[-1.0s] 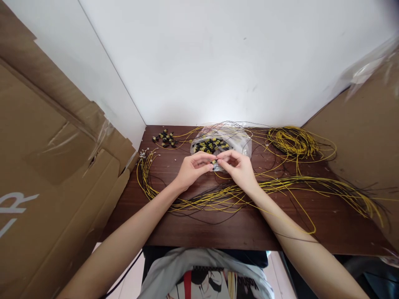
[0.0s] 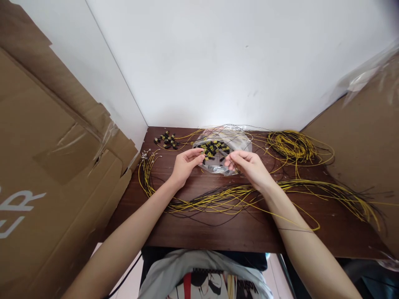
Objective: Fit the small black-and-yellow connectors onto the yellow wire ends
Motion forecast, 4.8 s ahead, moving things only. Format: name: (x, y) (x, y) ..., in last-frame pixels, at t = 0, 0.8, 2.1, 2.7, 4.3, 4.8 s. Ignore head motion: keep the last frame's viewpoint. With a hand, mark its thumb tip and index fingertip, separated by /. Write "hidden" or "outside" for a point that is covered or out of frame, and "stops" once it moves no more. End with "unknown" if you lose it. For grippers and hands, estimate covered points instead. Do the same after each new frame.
yellow and black wire pair with connector: (234, 169) (262, 125) hidden hidden hidden hidden
yellow and black wire bundle with connectors: (219, 129) (219, 129) (219, 129) (195, 136) (225, 124) (259, 107)
left hand: (205, 157)/(204, 150) (172, 134)/(169, 130) (190, 154)/(185, 133) (184, 138)/(184, 139) (185, 134)/(187, 142) (184, 134)/(186, 142)
right hand: (231, 155)/(227, 161) (370, 108)/(341, 97) (201, 159)/(194, 135) (191, 138)/(189, 136) (237, 118)/(245, 125) unknown

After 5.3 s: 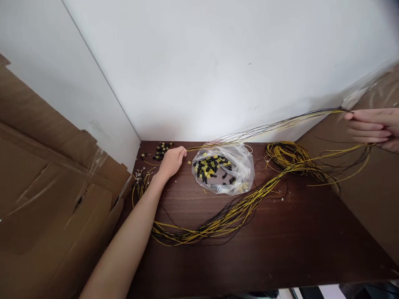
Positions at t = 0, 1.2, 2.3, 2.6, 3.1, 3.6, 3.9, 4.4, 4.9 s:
yellow and black wire bundle with connectors: (262, 130) (287, 126) (260, 99) (257, 98) (287, 125) (283, 119) (249, 140) (241, 143) (228, 147)
long thick bundle of yellow and black wires: hidden (247, 208) (232, 208) (234, 214) (236, 219) stops
left hand: (184, 151)/(187, 157) (294, 125)/(283, 139) (260, 95)/(255, 112) (258, 94)/(254, 112) (291, 122)/(283, 136) (290, 125)/(288, 124) (231, 148)/(229, 129) (199, 152)/(198, 152) (196, 155)/(198, 148)

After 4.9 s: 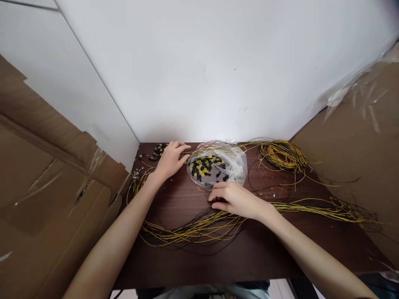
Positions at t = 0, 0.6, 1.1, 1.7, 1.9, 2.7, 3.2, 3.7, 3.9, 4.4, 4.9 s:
thin black wire: (209, 203) (215, 197) (205, 188) (207, 195) (205, 195) (209, 193) (206, 193) (199, 196) (199, 198) (201, 189) (203, 181)
left hand: (190, 155)/(192, 148) (189, 178)/(193, 178) (172, 167)/(175, 169) (167, 164)/(171, 165) (168, 165)/(171, 169) (201, 197)/(198, 197) (199, 195)/(197, 197) (188, 203)/(183, 203) (192, 204)/(189, 205) (190, 186)/(190, 190) (174, 167)/(176, 175)
right hand: (214, 204)/(211, 203) (216, 198)/(218, 199) (230, 177)/(231, 179) (240, 182)/(245, 185) (235, 188)/(245, 195) (218, 193)/(216, 193) (214, 193)/(212, 194) (213, 193)/(213, 194) (209, 199)/(207, 195) (213, 190)/(213, 193) (229, 174)/(227, 180)

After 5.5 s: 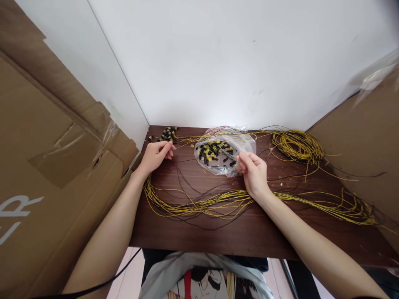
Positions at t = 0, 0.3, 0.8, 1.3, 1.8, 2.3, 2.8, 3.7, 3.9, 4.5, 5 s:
thin black wire: (209, 159) (210, 160) (210, 162) (210, 162) (210, 163) (209, 164) (207, 166) (201, 177) (201, 178) (199, 184) (198, 188)
left hand: (173, 143)/(175, 151) (170, 141)/(175, 149) (166, 143)/(173, 145) (157, 159)/(166, 151) (164, 153)/(169, 148) (167, 148)/(170, 149) (161, 148)/(170, 147) (166, 152)/(164, 148) (168, 152)/(167, 150) (167, 150)/(167, 152) (168, 146)/(168, 148)
right hand: (240, 153)/(238, 160) (242, 153)/(241, 161) (242, 155)/(241, 164) (240, 156)/(236, 163) (237, 158)/(234, 164) (234, 158)/(232, 165) (231, 162)/(230, 169) (220, 180)/(227, 192) (219, 181)/(228, 193) (216, 186)/(228, 196) (214, 188)/(223, 196)

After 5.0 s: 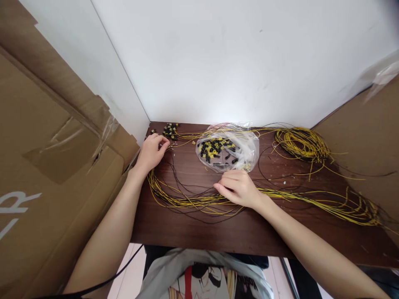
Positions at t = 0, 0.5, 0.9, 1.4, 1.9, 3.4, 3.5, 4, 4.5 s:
thin black wire: (199, 185) (195, 166) (208, 164) (216, 158) (215, 161) (209, 159) (210, 161) (196, 170) (199, 176)
left hand: (169, 143)/(169, 145) (184, 145)/(184, 146) (209, 165)/(211, 166) (209, 161)/(218, 161) (209, 163)/(214, 168) (200, 153)/(205, 151) (202, 155)/(207, 154) (199, 173)/(206, 177) (200, 174)/(204, 176)
right hand: (216, 185)/(225, 194) (215, 180)/(212, 179) (209, 184)/(197, 177) (234, 159)/(229, 151) (227, 164)/(222, 166) (203, 198)/(190, 196) (202, 199)/(188, 195) (203, 194)/(193, 185) (206, 191)/(197, 190)

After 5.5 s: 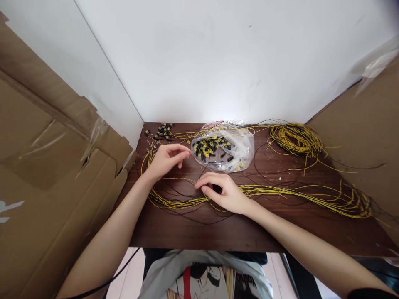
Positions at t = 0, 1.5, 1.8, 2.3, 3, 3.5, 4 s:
thin black wire: (193, 158) (164, 143) (201, 164) (201, 178) (185, 146) (180, 141) (201, 157)
left hand: (191, 155)/(191, 155) (164, 133)/(162, 134) (199, 164)/(201, 165) (205, 180)/(206, 180) (185, 145)/(184, 145) (178, 140)/(176, 140) (193, 154)/(195, 155)
right hand: (203, 188)/(196, 191) (205, 200)/(199, 205) (207, 186)/(199, 190) (206, 190)/(196, 192) (205, 200)/(196, 206) (223, 171)/(215, 168) (231, 159)/(225, 160)

